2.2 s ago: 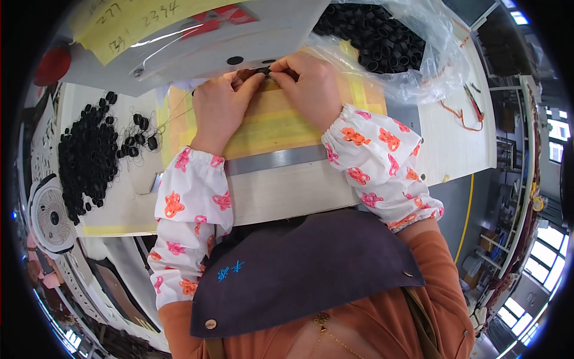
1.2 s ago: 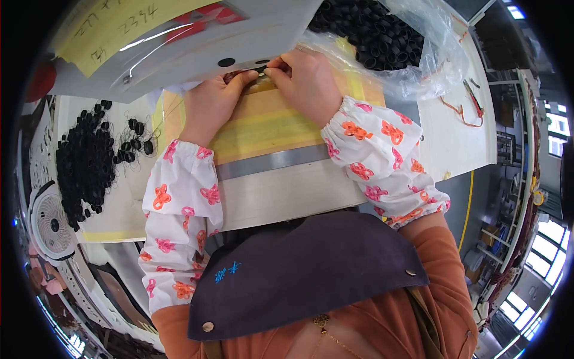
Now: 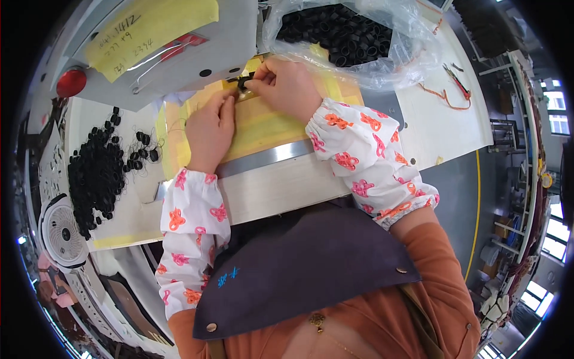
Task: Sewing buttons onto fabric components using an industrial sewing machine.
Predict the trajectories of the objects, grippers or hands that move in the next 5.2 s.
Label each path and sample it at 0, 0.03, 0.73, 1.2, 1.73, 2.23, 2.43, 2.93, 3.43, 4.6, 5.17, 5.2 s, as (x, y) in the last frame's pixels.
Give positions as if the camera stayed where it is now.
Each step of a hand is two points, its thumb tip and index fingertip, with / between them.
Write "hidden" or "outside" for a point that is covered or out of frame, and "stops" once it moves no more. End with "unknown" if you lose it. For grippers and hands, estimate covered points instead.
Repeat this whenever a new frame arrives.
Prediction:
small black fabric loop: (246, 81) (246, 81) (258, 106) (241, 91) (243, 80) (242, 81) (243, 81) (243, 80) (243, 79) (182, 125) stops
left hand: (231, 97)/(229, 94) (236, 103)/(235, 98) (241, 102)/(241, 95) (240, 100)/(237, 94) (239, 88)/(234, 91) (238, 88)/(234, 88) (238, 87)/(234, 90) (243, 84)/(230, 97) (236, 83)/(229, 85) (236, 85)/(229, 88) (244, 96)/(242, 98) (247, 99)/(243, 101)
right hand: (251, 84)/(261, 78) (250, 87)/(258, 82) (263, 117)/(261, 110) (251, 91)/(257, 85) (255, 82)/(257, 77) (256, 82)/(260, 79) (257, 81)/(260, 76) (256, 80)/(260, 77) (254, 80)/(260, 76) (330, 26)/(331, 18) (258, 99)/(250, 86) (258, 100)/(248, 88)

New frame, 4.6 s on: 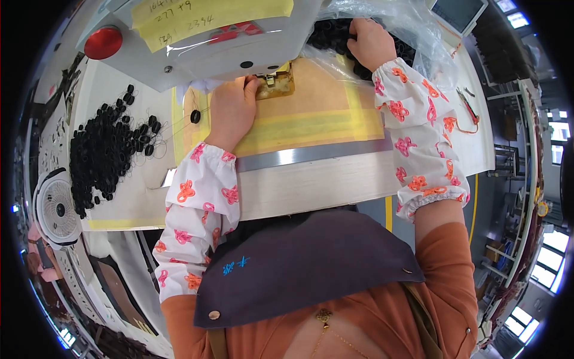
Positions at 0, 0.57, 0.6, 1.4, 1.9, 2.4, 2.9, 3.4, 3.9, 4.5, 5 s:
small black fabric loop: hidden hidden hidden (265, 91) (269, 83) (269, 80) (268, 82) (266, 81) (270, 73) (274, 91) (281, 138)
left hand: (259, 83)/(251, 84) (267, 95)/(263, 96) (269, 98)/(264, 99) (265, 97)/(261, 92) (266, 87)/(259, 86) (261, 84)/(256, 84) (260, 83)/(255, 83) (258, 85)/(253, 86) (262, 78)/(254, 80) (271, 122)/(275, 111) (276, 102)/(272, 101)
right hand: (355, 38)/(356, 31) (280, 100)/(274, 86) (280, 101)/(273, 87) (273, 93)/(276, 84) (281, 84)/(281, 79) (282, 80)/(285, 79) (279, 80)/(282, 78) (279, 80)/(284, 78) (281, 74)/(285, 72) (273, 99)/(284, 92) (283, 142)/(283, 133)

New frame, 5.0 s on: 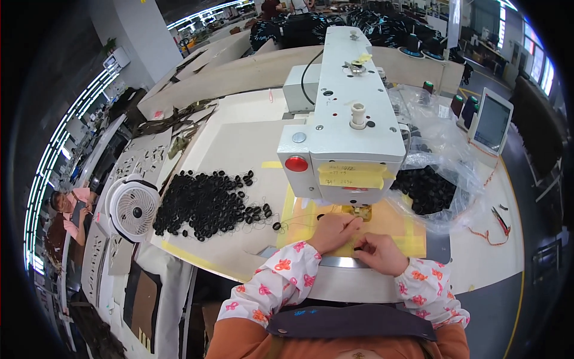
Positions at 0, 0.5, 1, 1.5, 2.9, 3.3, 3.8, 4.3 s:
small black fabric loop: (320, 216) (320, 216) hidden hidden hidden (267, 215) stops
small black fabric loop: (357, 249) (359, 217) (362, 209) (364, 207) (363, 204) (321, 213) stops
left hand: (359, 223)/(356, 222) (352, 227)/(352, 219) (352, 213)/(346, 211) (351, 210)/(349, 206) (351, 206)/(345, 206) (296, 220)/(287, 227) (343, 213)/(340, 207) (327, 215)/(325, 208)
right hand: (358, 251)/(359, 245) (357, 224)/(363, 221) (364, 212)/(366, 211) (366, 211)/(369, 209) (364, 207)/(367, 205) (363, 220)/(367, 219) (416, 186)/(419, 186) (395, 182)/(399, 177)

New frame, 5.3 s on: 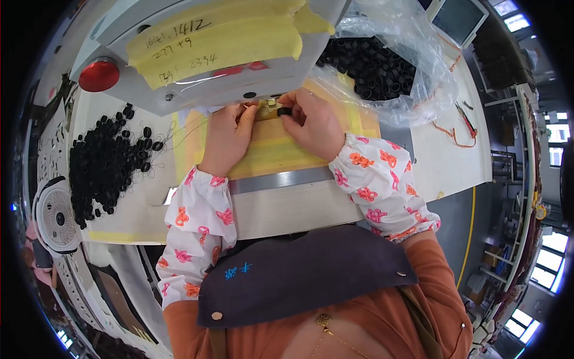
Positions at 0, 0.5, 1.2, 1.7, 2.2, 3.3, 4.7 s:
small black fabric loop: (284, 111) (256, 125) (272, 103) (272, 99) (272, 99) (272, 93) (275, 107)
left hand: (255, 107)/(253, 104) (269, 127)/(264, 123) (269, 110)/(263, 106) (265, 103)/(256, 98) (263, 101)/(258, 98) (264, 97)/(259, 98) (268, 116)/(269, 105)
right hand: (285, 116)/(285, 100) (273, 133)/(266, 116) (282, 108)/(284, 99) (282, 99)/(284, 94) (283, 98)/(288, 97) (281, 94)/(286, 90) (282, 105)/(282, 102)

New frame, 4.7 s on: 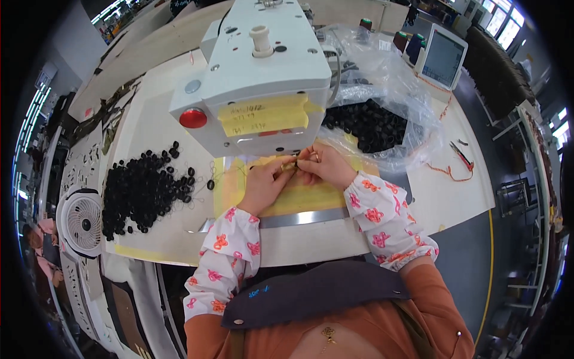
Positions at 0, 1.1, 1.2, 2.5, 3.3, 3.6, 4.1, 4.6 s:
small black fabric loop: (296, 164) (295, 156) (295, 157) (296, 159) (239, 187) (235, 175) stops
left hand: (290, 171)/(291, 162) (288, 160)/(281, 164) (289, 160)/(281, 163) (289, 160)/(282, 163) (238, 173)/(237, 179) (214, 167)/(213, 161) (298, 164)/(290, 156) (289, 158)/(285, 155)
right hand: (301, 162)/(301, 160) (302, 159)/(305, 157) (302, 159)/(305, 157) (301, 158)/(306, 155) (330, 123)/(329, 114) (326, 119)/(323, 107) (326, 123)/(322, 113) (326, 152)/(318, 145)

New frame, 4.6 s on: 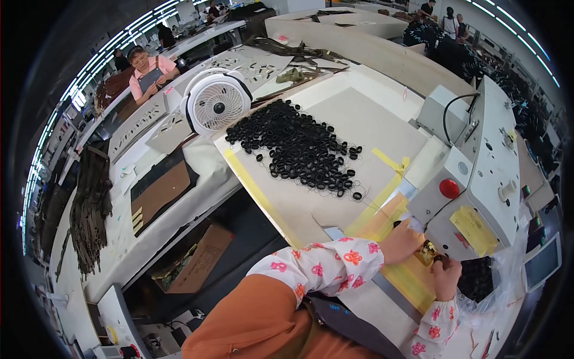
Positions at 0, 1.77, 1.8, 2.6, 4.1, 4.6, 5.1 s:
small black fabric loop: (439, 258) hidden hidden hidden (423, 248) (418, 246) (426, 241)
left hand: (418, 243)/(418, 238) (419, 265)/(414, 260) (419, 263)/(413, 259) (418, 266)/(414, 262) (418, 245)/(416, 239) (416, 243)/(414, 239) (420, 240)/(415, 235)
right hand: (438, 263)/(438, 253) (418, 269)/(421, 259) (418, 268)/(421, 259) (417, 269)/(423, 266) (427, 252)/(431, 253) (423, 251)/(427, 253) (429, 249)/(432, 251)

